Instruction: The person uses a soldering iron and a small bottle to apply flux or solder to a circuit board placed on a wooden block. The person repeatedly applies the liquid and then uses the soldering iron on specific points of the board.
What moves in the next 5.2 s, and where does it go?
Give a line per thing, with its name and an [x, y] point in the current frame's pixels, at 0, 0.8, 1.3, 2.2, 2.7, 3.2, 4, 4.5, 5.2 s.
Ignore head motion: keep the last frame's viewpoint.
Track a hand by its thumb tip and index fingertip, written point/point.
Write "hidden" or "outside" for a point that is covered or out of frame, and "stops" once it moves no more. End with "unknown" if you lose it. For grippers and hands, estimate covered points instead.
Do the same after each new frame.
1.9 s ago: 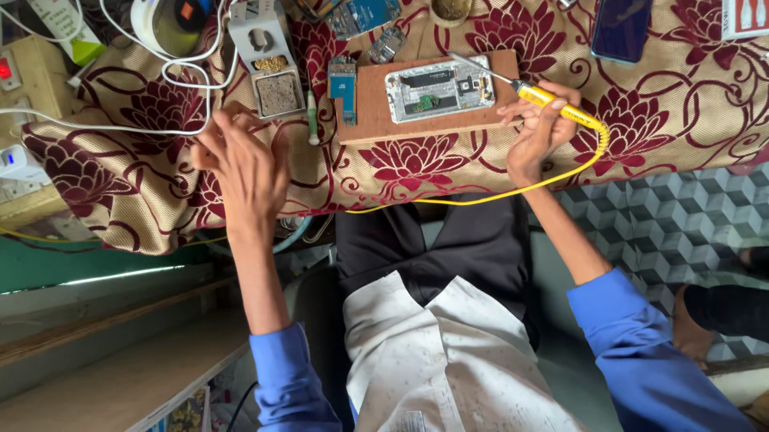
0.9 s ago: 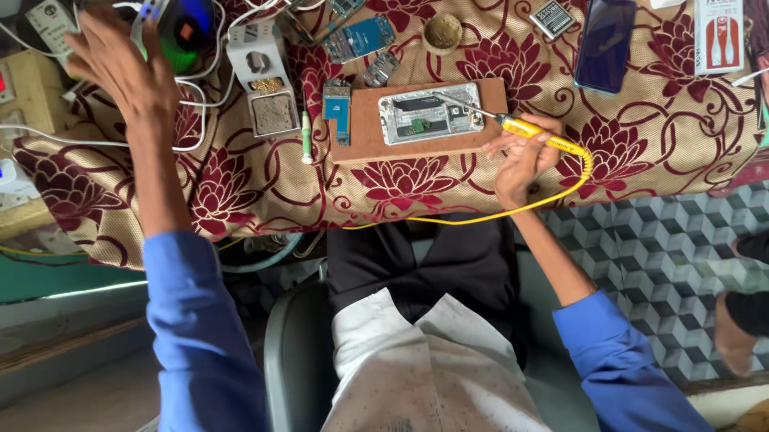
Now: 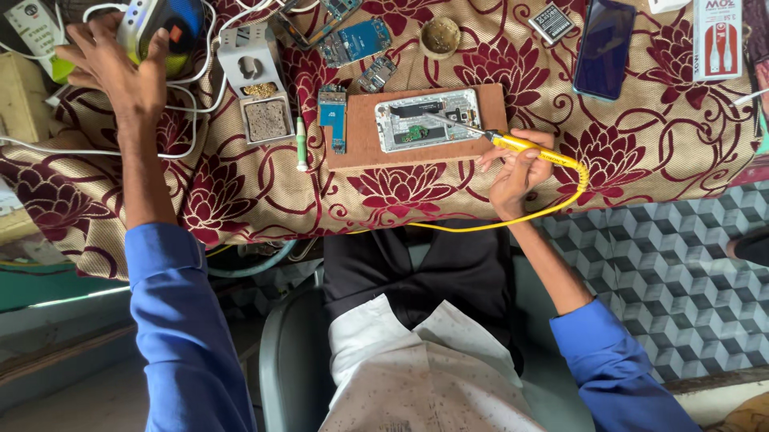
green screwdriver with white cap: [300, 139] [300, 139] [300, 139] [343, 140] [365, 129] [366, 142] [381, 152] stops
left hand: [163, 37]/[113, 23] [149, 47]/[69, 27] [310, 161]/[277, 168] [332, 141]/[337, 125] [364, 130]/[361, 117] [361, 139]/[356, 113] [385, 162]/[372, 137] [380, 151]/[368, 133] [383, 153]/[368, 132]

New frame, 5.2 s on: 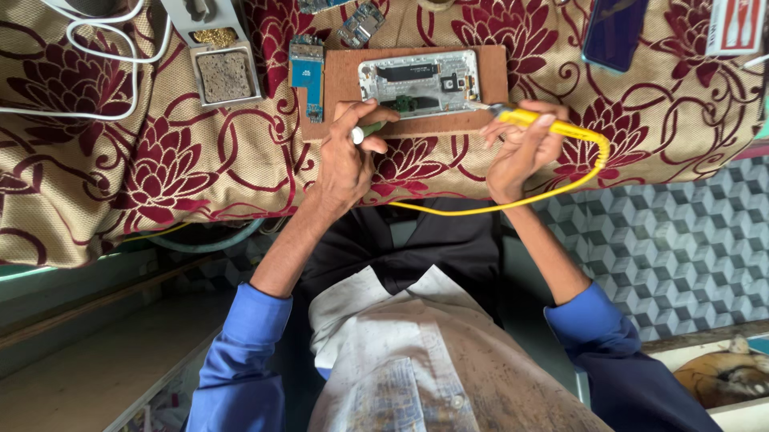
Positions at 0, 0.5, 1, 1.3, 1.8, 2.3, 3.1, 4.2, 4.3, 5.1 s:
yellow soldering iron: [519, 118] [519, 8] [500, 16] [502, 13] [537, 106] [511, 124] [514, 126] [508, 128] stops
left hand: [382, 124]/[369, 100] [387, 135]/[380, 104] [380, 142]/[380, 105] [380, 142]/[382, 111] [381, 129]/[378, 103] [371, 117]/[362, 106] [367, 117]/[363, 108] [371, 118]/[365, 110] [370, 117]/[365, 112] [378, 121]/[363, 114]
right hand: [550, 121]/[528, 108] [526, 12]/outside [500, 18]/[501, 0] [504, 15]/outside [582, 105]/[548, 94] [544, 126]/[521, 115] [544, 130]/[523, 116] [540, 131]/[519, 117] [539, 134]/[520, 119] [536, 139]/[520, 123]

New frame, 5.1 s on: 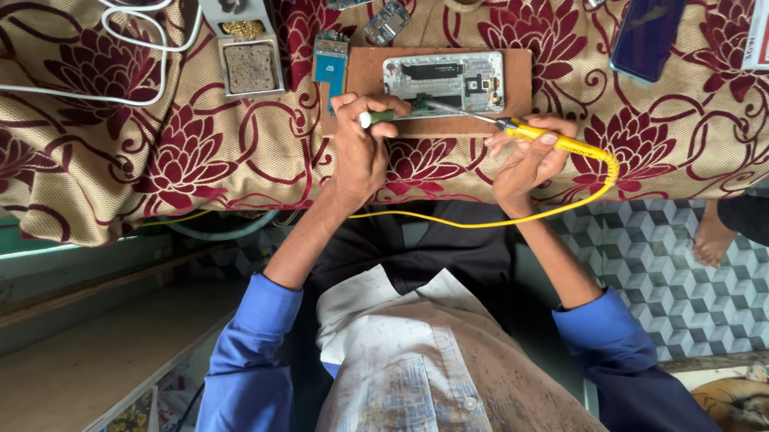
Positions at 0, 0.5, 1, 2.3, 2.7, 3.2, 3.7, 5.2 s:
yellow soldering iron: [523, 131] [525, 129] [526, 131] [523, 131] [530, 131] [541, 126] [540, 127] [533, 128]
right hand: [552, 140]/[536, 124] [557, 134]/[537, 121] [555, 141]/[536, 123] [553, 142]/[534, 123] [567, 142]/[548, 123] [586, 131]/[554, 118] [580, 130]/[555, 120] [569, 126]/[544, 120]

